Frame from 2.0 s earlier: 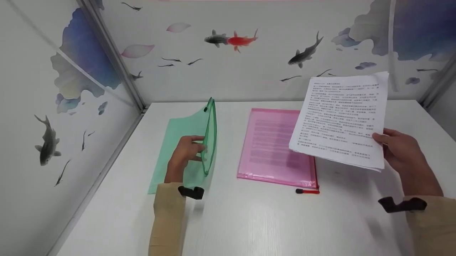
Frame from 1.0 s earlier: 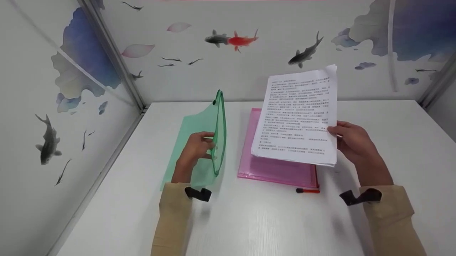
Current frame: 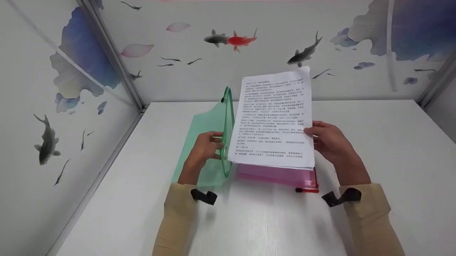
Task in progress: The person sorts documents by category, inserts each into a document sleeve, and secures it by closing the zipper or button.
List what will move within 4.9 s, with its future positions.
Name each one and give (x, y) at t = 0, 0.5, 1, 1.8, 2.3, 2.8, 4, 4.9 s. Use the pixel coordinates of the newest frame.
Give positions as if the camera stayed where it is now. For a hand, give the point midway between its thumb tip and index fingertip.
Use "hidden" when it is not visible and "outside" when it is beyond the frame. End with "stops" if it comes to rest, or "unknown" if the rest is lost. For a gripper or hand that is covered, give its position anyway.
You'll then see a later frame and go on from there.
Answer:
green zippered document sleeve: (207, 131) (207, 133) (200, 137) (200, 144) (201, 146) stops
stack of printed white papers: (272, 119) (268, 128) (267, 131) (268, 136) (268, 136) (269, 133) (267, 135) (261, 135)
left hand: (227, 140) (229, 142) (228, 141) (232, 146) (237, 151) (240, 152) (240, 152) (238, 148)
right hand: (305, 126) (300, 130) (299, 132) (300, 132) (297, 130) (296, 129) (294, 129) (286, 131)

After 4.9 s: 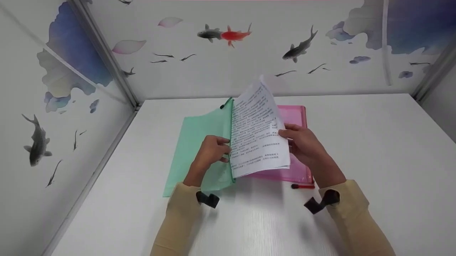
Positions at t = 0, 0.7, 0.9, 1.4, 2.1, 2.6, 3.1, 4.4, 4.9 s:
green zippered document sleeve: (198, 144) (197, 143) (196, 143) (198, 142) (200, 143) (202, 144) (202, 142) (214, 144) (214, 144)
stack of printed white papers: (256, 132) (256, 137) (257, 137) (257, 137) (247, 137) (242, 138) (237, 139) (219, 144) (217, 145)
right hand: (281, 127) (281, 132) (283, 132) (286, 131) (278, 130) (272, 132) (263, 133) (244, 137) (241, 140)

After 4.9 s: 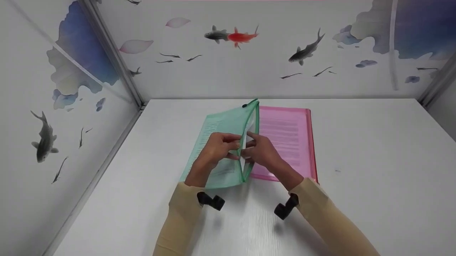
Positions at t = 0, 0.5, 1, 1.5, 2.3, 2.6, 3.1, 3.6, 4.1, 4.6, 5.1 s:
green zippered document sleeve: (219, 145) (221, 145) (223, 147) (226, 148) (228, 150) (228, 151) (225, 152) (225, 153) stops
stack of printed white papers: (222, 146) (222, 145) (224, 147) (227, 148) (228, 150) (228, 151) (225, 152) (225, 153) stops
left hand: (244, 141) (243, 139) (244, 141) (250, 149) (257, 167) (258, 170) (257, 174) (252, 149) (249, 121) (250, 120) (254, 125)
right hand: (246, 142) (258, 127) (268, 115) (269, 110) (268, 111) (266, 108) (264, 110) (264, 110) (260, 108) stops

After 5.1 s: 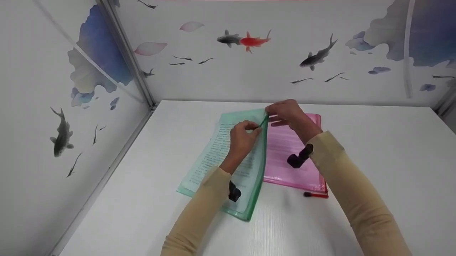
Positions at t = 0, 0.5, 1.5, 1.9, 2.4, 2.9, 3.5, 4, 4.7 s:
green zippered document sleeve: (230, 155) (229, 153) (232, 149) (232, 148) (237, 147) (239, 147) (240, 150) (239, 150) (227, 149)
stack of printed white papers: (230, 155) (229, 153) (232, 149) (232, 148) (237, 147) (239, 147) (240, 150) (239, 150) (227, 149)
left hand: (263, 128) (266, 133) (260, 155) (259, 166) (260, 186) (255, 214) (248, 230) (247, 184) (235, 171)
right hand: (268, 111) (267, 106) (270, 100) (271, 99) (275, 97) (278, 97) (279, 98) (274, 98) (255, 125)

